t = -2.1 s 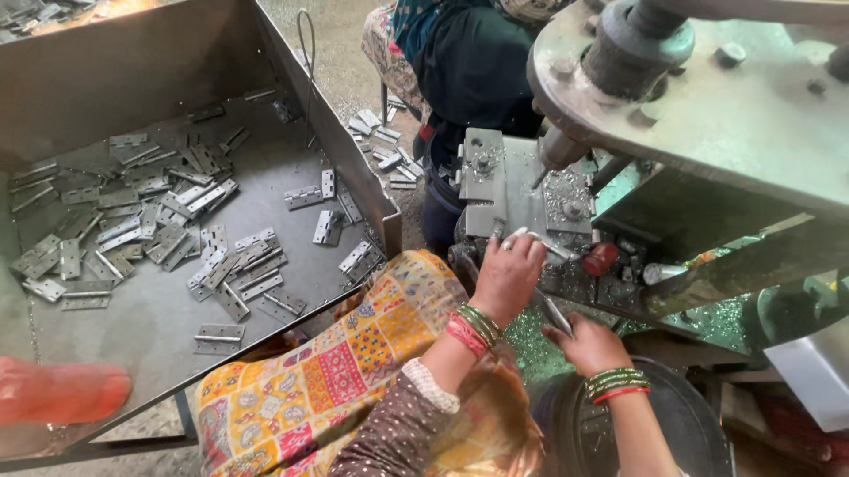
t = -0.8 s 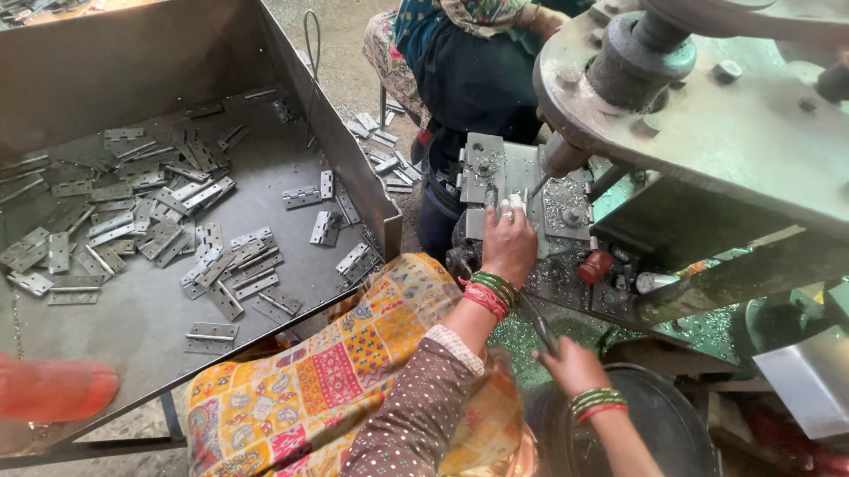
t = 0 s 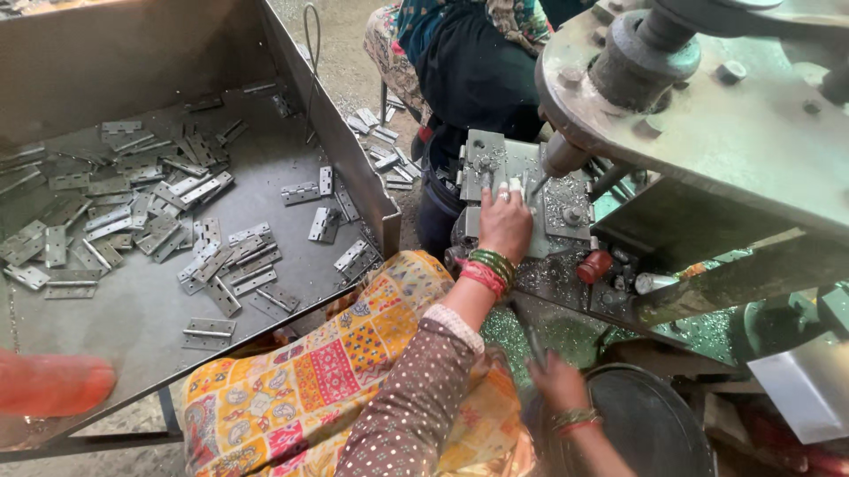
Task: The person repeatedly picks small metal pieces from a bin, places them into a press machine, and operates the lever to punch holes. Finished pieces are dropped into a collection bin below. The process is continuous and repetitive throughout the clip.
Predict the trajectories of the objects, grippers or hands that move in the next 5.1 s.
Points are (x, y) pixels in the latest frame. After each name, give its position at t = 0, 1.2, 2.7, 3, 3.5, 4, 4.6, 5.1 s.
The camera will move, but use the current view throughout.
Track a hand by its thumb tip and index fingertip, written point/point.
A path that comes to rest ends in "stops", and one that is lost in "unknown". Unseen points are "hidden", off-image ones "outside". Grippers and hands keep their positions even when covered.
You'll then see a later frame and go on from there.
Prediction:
metal press lever handle: (525, 329) (538, 301) (539, 310) (545, 316) (549, 323) stops
steel butt hinge: (521, 192) (530, 177) (530, 177) (530, 177) (530, 177) (530, 177) (531, 162) (531, 156)
steel butt hinge: (212, 264) (187, 264) (417, 224) (495, 223) (513, 241) (532, 215) (531, 198) (529, 193)
left hand: (526, 216)/(517, 208) (227, 247)/(212, 234) (403, 213)/(392, 195) (485, 223)/(474, 208) (522, 268)/(500, 238) (539, 236)/(529, 218) (540, 220)/(527, 210) (528, 222)/(525, 209)
right hand: (529, 356)/(548, 360) (537, 337)/(561, 342) (541, 342)/(563, 354) (543, 341)/(564, 353) (544, 346)/(570, 359) (546, 347)/(572, 356) (546, 355)/(567, 360) (543, 356)/(566, 360)

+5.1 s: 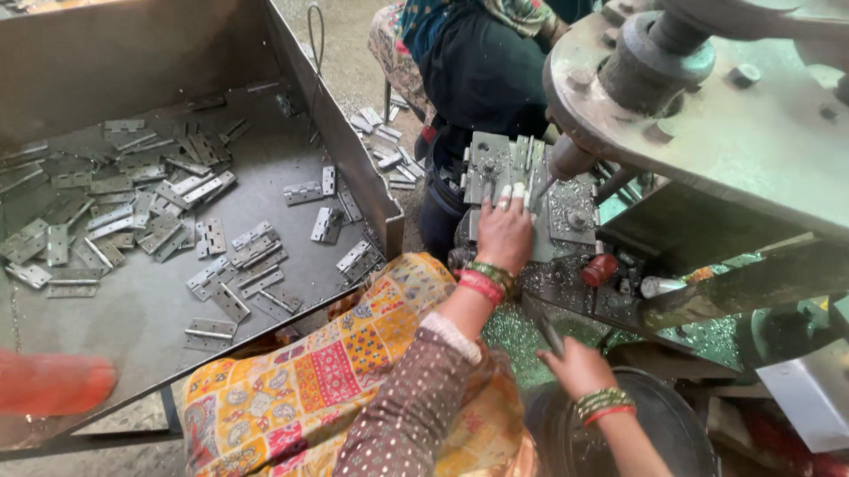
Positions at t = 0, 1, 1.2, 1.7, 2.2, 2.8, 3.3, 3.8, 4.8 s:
steel butt hinge: (525, 191) (532, 179) (535, 176) (535, 182) (533, 249) (521, 221) (527, 222) (522, 211) (523, 191)
left hand: (524, 219)/(522, 207) (528, 211)/(525, 200) (528, 213)/(526, 202) (526, 214)/(525, 205) (539, 267)/(537, 244) (523, 242)/(522, 224) (524, 246)/(520, 230) (522, 234)/(518, 222) (521, 218)/(518, 212)
right hand: (539, 354)/(562, 358) (538, 357)/(559, 365) (537, 359)/(555, 366) (531, 361)/(547, 361) (547, 339)/(567, 340) (543, 345)/(560, 341) (540, 344)/(558, 345) (533, 355)/(553, 360) (532, 353)/(553, 359)

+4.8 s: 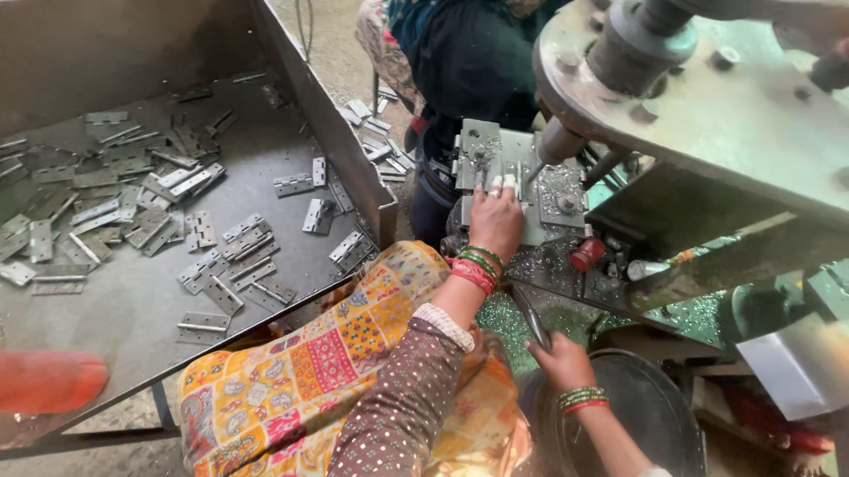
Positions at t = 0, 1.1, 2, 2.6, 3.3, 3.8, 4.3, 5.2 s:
metal press lever handle: (529, 315) (530, 316) (544, 294) (551, 284) (536, 304) (538, 310) stops
steel butt hinge: (516, 184) (517, 166) (517, 166) (517, 166) (517, 166) (517, 166) (517, 166) (516, 154)
steel butt hinge: (239, 244) (239, 244) (239, 244) (235, 238) (371, 203) (518, 220) (514, 197) (514, 190)
left hand: (514, 211)/(511, 205) (515, 205)/(512, 197) (462, 245)/(464, 231) (235, 248)/(224, 234) (350, 230)/(352, 215) (529, 253)/(519, 222) (517, 219)/(511, 200) (513, 212)/(508, 207)
right hand: (525, 345)/(546, 351) (527, 346)/(545, 350) (543, 320)/(563, 322) (548, 316)/(573, 311) (534, 330)/(555, 333) (531, 333)/(556, 341) (529, 340)/(548, 349) (530, 344)/(554, 350)

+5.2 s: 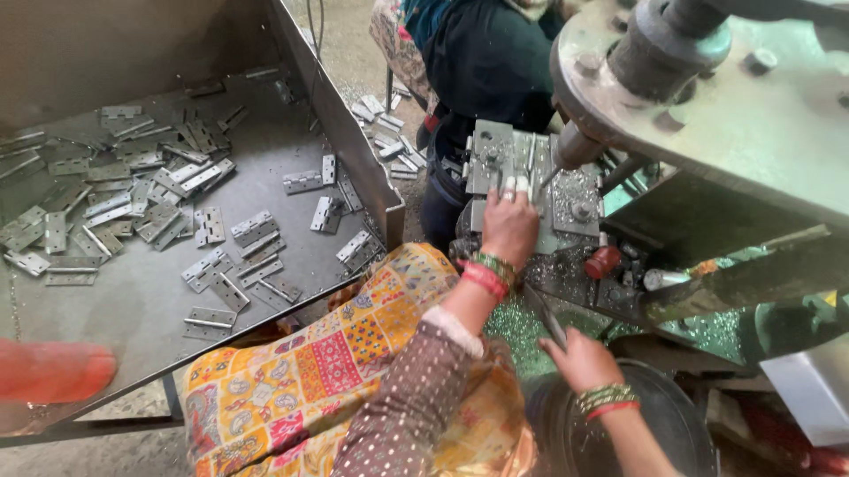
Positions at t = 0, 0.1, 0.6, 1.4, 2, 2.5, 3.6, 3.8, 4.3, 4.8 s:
steel butt hinge: (531, 151) (529, 147) (529, 134) (530, 125) hidden hidden hidden hidden hidden hidden
steel butt hinge: (528, 188) (526, 183) (528, 171) (528, 163) (570, 242) (536, 209) (532, 196) (534, 197) (531, 182) (537, 165)
left hand: (527, 211)/(522, 206) (527, 210)/(523, 207) (526, 206)/(524, 202) (525, 195)/(524, 192) (549, 245)/(550, 231) (529, 236)/(520, 209) (530, 229)/(528, 216) (527, 228)/(527, 215) (525, 217)/(524, 205) (526, 208)/(523, 210)
right hand: (541, 346)/(565, 353) (540, 348)/(563, 358) (539, 345)/(563, 352) (529, 352)/(546, 354) (543, 334)/(567, 342) (543, 334)/(567, 340) (533, 348)/(551, 355) (533, 351)/(549, 349) (531, 354)/(545, 355) (535, 351)/(546, 348)

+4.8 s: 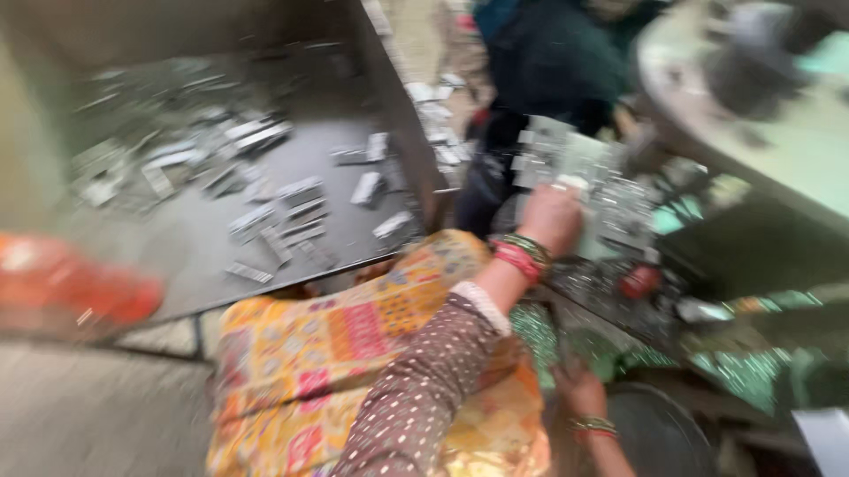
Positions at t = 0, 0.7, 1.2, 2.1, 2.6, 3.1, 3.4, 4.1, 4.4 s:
metal press lever handle: (562, 342) (577, 318) (574, 318) (567, 317) (568, 323) (578, 326) (571, 322) (566, 326) (560, 328)
steel butt hinge: (300, 193) (293, 194) (339, 213) (360, 221) (538, 207) (583, 220) (582, 205) (580, 189) (577, 189)
left hand: (570, 223)/(566, 224) (322, 188)/(298, 168) (350, 218)/(352, 220) (367, 232)/(365, 214) (525, 226)/(535, 218) (576, 243)/(571, 228) (574, 230)/(570, 214) (575, 215)/(570, 208) (569, 221)/(566, 215)
right hand: (550, 368)/(562, 368) (555, 334)/(574, 344) unknown

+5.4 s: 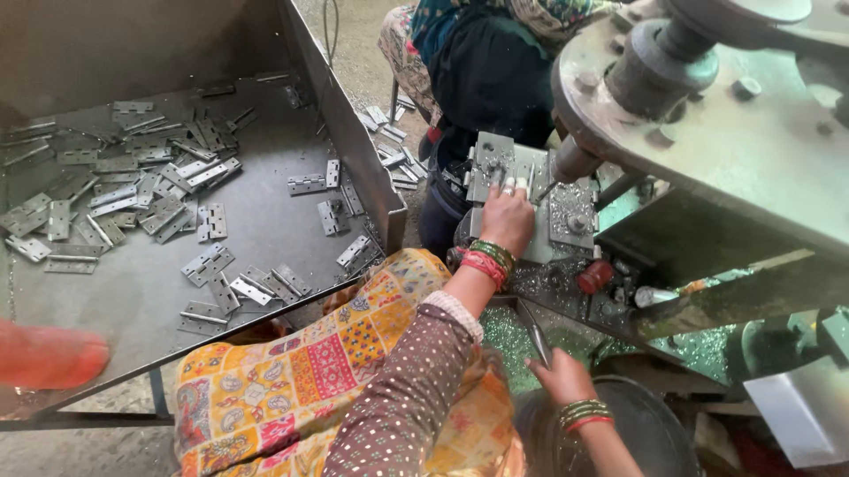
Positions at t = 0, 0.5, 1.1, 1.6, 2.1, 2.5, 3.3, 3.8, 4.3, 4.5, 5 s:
metal press lever handle: (535, 333) (533, 335) (541, 328) (540, 330) (530, 335) (529, 339) (543, 322) (543, 318) (551, 314) (555, 310) (570, 312)
steel butt hinge: (527, 182) (529, 186) (553, 234) (528, 238) (530, 210) (531, 200) (532, 185) (514, 152) hidden hidden hidden
left hand: (526, 211)/(523, 211) (529, 215)/(527, 215) (553, 250)/(556, 238) (528, 259)/(522, 233) (531, 235)/(529, 217) (532, 224)/(529, 213) (526, 225)/(524, 220) (513, 191)/(520, 177) (415, 237)/(404, 216) (335, 236)/(324, 225) (383, 254)/(364, 244)
right hand: (528, 355)/(548, 361) (528, 360)/(547, 367) (535, 349)/(558, 360) (535, 352)/(560, 362) (525, 368)/(542, 368) (525, 365)/(544, 367) (539, 353)/(560, 360) (540, 351)/(562, 359) (547, 342)/(568, 352) (556, 344)/(578, 356) (569, 347)/(588, 352)

